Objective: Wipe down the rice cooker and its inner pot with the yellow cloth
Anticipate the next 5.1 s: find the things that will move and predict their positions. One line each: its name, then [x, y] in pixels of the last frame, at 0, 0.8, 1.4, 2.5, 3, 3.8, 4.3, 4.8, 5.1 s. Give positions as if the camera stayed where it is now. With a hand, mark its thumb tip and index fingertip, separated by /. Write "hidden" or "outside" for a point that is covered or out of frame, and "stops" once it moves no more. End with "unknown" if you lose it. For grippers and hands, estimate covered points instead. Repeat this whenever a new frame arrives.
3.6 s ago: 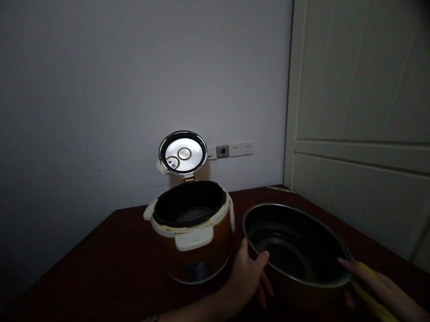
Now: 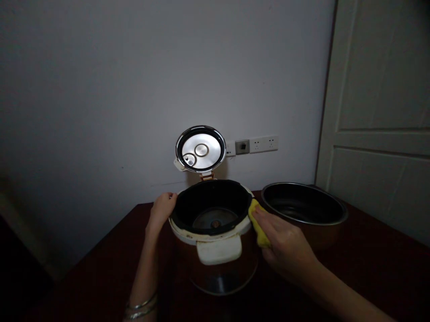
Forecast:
yellow cloth: [259, 224] [240, 235] [206, 267] [299, 222] [278, 207] [262, 263] [230, 269] [225, 265] [253, 251]
left hand: [176, 194]/[177, 203] [176, 195]/[177, 205] [176, 195]/[177, 205] [177, 193]/[179, 203] [175, 195]/[178, 206] [147, 195]/[157, 194] [133, 202]/[149, 205] [170, 194]/[172, 198] [175, 196]/[176, 204]
right hand: [269, 237]/[252, 214] [245, 253]/[224, 227] [185, 299]/[177, 279] [303, 209]/[299, 205] [276, 198]/[271, 187] [253, 284]/[254, 254] outside/[200, 286] [211, 296]/[194, 284] [251, 282]/[232, 280]

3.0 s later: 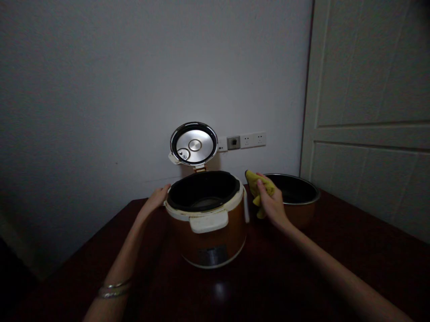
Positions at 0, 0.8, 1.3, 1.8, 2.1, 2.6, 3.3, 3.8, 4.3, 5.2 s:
yellow cloth: [260, 190] [247, 236] [219, 243] [214, 239] [238, 226] [188, 235] [219, 242] [176, 236] [228, 234] [238, 231]
left hand: [170, 185]/[172, 195] [143, 183]/[152, 183] [131, 183]/[146, 188] [164, 184]/[167, 188] [169, 186]/[171, 193] [169, 192]/[172, 190] stops
right hand: [258, 181]/[255, 174] [239, 255]/[239, 228] [206, 302]/[192, 257] [202, 265]/[187, 256] [237, 251]/[220, 250] [175, 254]/[169, 239] [211, 265]/[189, 258] [177, 274]/[160, 276] [222, 262]/[206, 251] [233, 260]/[219, 250]

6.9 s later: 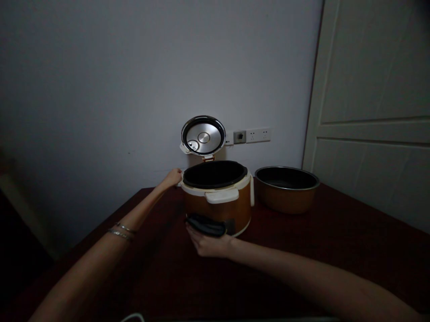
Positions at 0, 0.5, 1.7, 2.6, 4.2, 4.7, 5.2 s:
yellow cloth: [206, 225] [193, 213] [231, 215] [244, 230] [255, 151] hidden hidden
right hand: [199, 239]/[193, 236] [188, 226]/[180, 221] [223, 236]/[209, 233] [247, 212]/[244, 209] [255, 141]/[253, 141] unknown

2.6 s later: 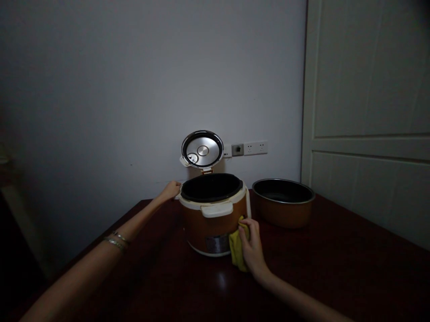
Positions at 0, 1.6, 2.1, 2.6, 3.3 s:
yellow cloth: [239, 245] [250, 164] hidden hidden [234, 176]
right hand: [242, 226]/[240, 223] [250, 155]/[248, 155] unknown

